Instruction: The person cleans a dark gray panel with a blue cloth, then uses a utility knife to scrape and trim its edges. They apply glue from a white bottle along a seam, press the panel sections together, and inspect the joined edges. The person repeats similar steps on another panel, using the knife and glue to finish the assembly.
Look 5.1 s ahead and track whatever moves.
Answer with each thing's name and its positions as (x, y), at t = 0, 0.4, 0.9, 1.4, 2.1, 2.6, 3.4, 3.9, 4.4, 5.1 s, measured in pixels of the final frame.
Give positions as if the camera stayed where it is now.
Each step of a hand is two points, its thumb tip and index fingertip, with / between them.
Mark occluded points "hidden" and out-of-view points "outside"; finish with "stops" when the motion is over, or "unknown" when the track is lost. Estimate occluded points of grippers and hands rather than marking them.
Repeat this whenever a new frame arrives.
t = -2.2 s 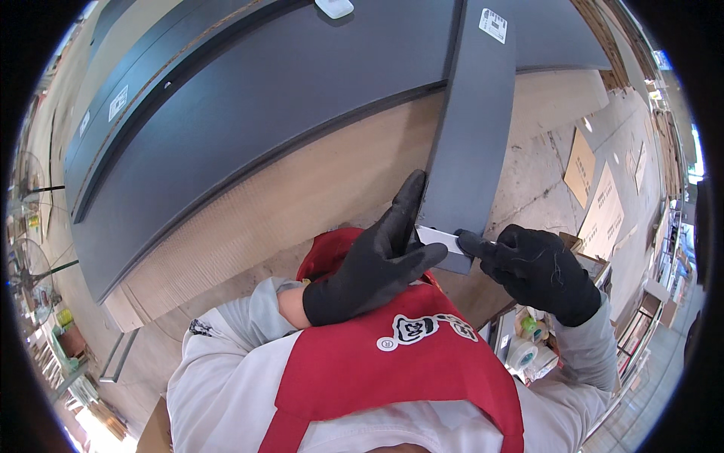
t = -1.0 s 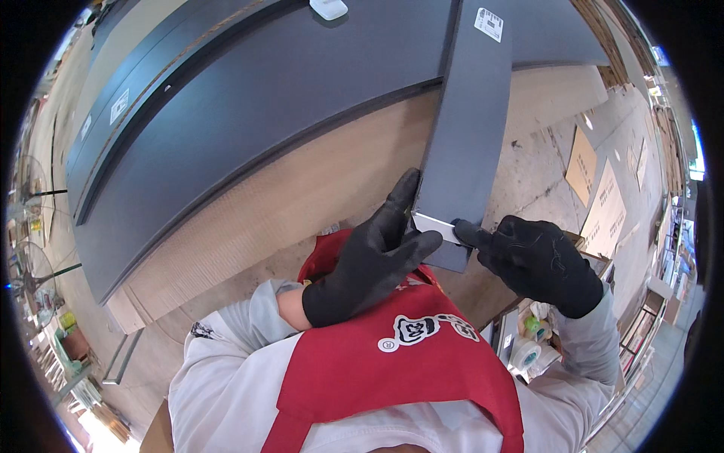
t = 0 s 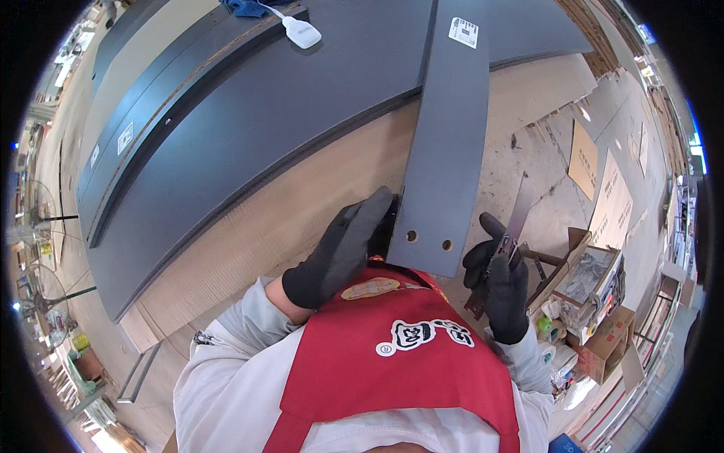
narrow dark gray panel with two holes: (450, 130) (477, 119) (477, 64) stops
utility knife with long blade: (509, 240) (530, 254) (441, 303) (438, 307) outside (332, 23) (580, 301) (583, 332) (594, 319) (561, 353)
small white glue bottle: (301, 33) (301, 33) (301, 33) (301, 33) (295, 30) (320, 30) (567, 294) (582, 321) (597, 314) (564, 348)
left hand: (387, 223)/(404, 207) (421, 192)/(447, 180) (409, 291)/(423, 271) (407, 290)/(410, 275) (344, 230)/(349, 210) (340, 245)/(350, 224) (441, 302)/(460, 301) (551, 309)/(558, 308) (555, 314)/(561, 313) (549, 295)/(553, 294)
right hand: (493, 255)/(484, 223) (533, 248)/(519, 221) (429, 333)/(411, 298) (419, 342)/(406, 304) (310, 29)/(340, 25) (324, 51)/(346, 35) (568, 301)/(572, 271) (582, 323)/(580, 317) (594, 312)/(595, 316) (567, 340)/(560, 345)

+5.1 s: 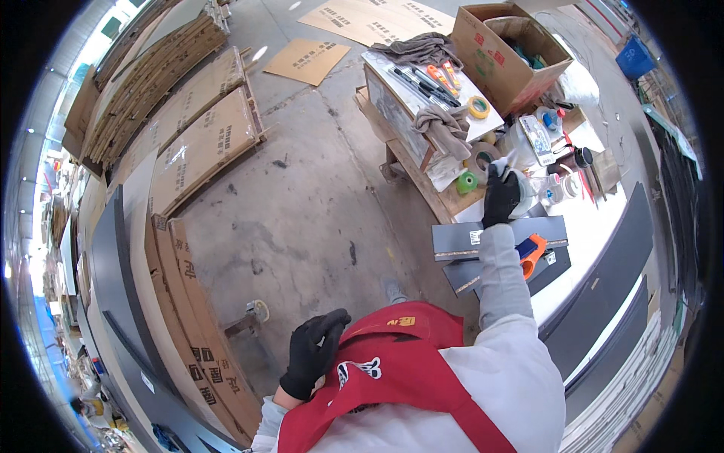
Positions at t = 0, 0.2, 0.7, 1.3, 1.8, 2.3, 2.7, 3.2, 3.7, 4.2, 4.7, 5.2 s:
narrow dark gray panel with two holes: (165, 405) (165, 405) (165, 405) (165, 405) (165, 405) (170, 360) (185, 424) (181, 432) (177, 435) (170, 432) stops
utility knife with long blade: (506, 173) (499, 165) (495, 170) (334, 281) (242, 406) (260, 333) (155, 280) (152, 334) (188, 399) (180, 382) (175, 382) (182, 377)
left hand: (340, 327)/(343, 316) (347, 321)/(352, 311) (342, 312)/(347, 304) (306, 384)/(303, 376) (176, 432)/(155, 424) (156, 363)/(144, 345) (206, 445)/(173, 435) (230, 449)/(197, 451) (225, 439)/(198, 433) stops
right hand: (486, 164)/(493, 171) (487, 156)/(491, 163) (484, 157)/(482, 160) (323, 294)/(315, 279) (251, 425)/(227, 402) (272, 349)/(249, 324) (153, 295)/(149, 274) (155, 344)/(144, 329) (197, 402)/(181, 395) (189, 391)/(184, 384) (185, 390)/(170, 378) (187, 380)/(181, 374)

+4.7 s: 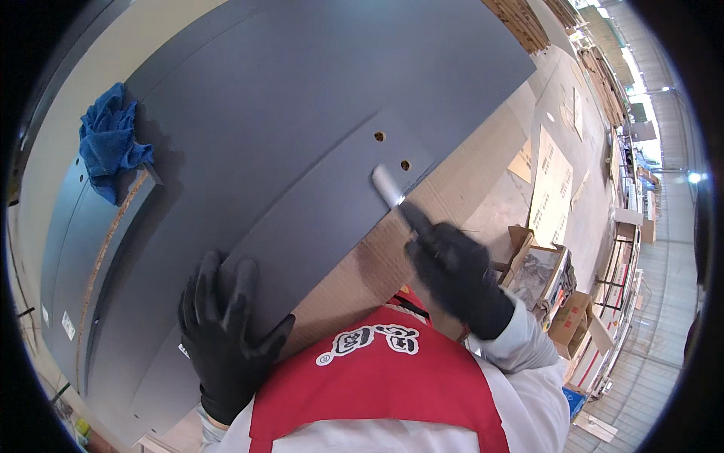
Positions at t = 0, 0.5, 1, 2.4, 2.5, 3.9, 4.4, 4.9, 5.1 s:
narrow dark gray panel with two holes: (285, 240) (290, 247) (290, 276) (575, 227) (575, 227) (254, 293) (269, 292) (285, 272) (287, 261)
utility knife with long blade: (405, 211) (401, 211) (443, 275) (545, 287) (544, 286) (545, 275) (477, 222) (460, 251) (456, 254)
gray touch-up crayon with white label: hidden hidden hidden hidden hidden (534, 268) (447, 210) (442, 222) (435, 224)
left hand: (278, 320)/(246, 268) (279, 319)/(245, 269) (258, 298)/(233, 254) (501, 291)/(497, 284) (501, 291)/(497, 284) (335, 226)/(315, 164) (341, 250)/(327, 194) (346, 261)/(332, 209) (344, 262)/(325, 213)
right hand: (417, 246)/(415, 202) (421, 236)/(420, 219) (450, 273)/(449, 245) (542, 286)/(547, 287) (541, 285)/(546, 287) (542, 271)/(543, 258) (447, 230)/(455, 201) (426, 237)/(435, 218) (429, 234)/(437, 219)

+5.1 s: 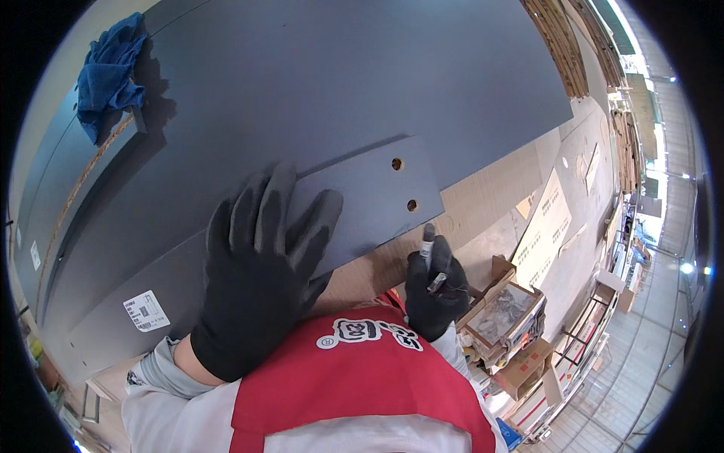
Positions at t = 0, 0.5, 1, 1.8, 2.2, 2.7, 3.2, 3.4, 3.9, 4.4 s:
narrow dark gray panel with two holes: (249, 260) (257, 258) (257, 259) (265, 258) (263, 254) (267, 248) (263, 249) (259, 246) (254, 249) (239, 254)
utility knife with long blade: (438, 282) (438, 278) (439, 272) (439, 268) (443, 280) (434, 283) (429, 280) (439, 266) (445, 282) (446, 285)
right hand: (416, 253)/(429, 240) (427, 252)/(442, 235) (421, 251)/(439, 235) (417, 248)/(435, 232) (415, 250)/(435, 236) (412, 254)/(433, 239) (411, 255)/(421, 240) (409, 257)/(423, 240) (408, 261)/(421, 243) (412, 262)/(420, 253)

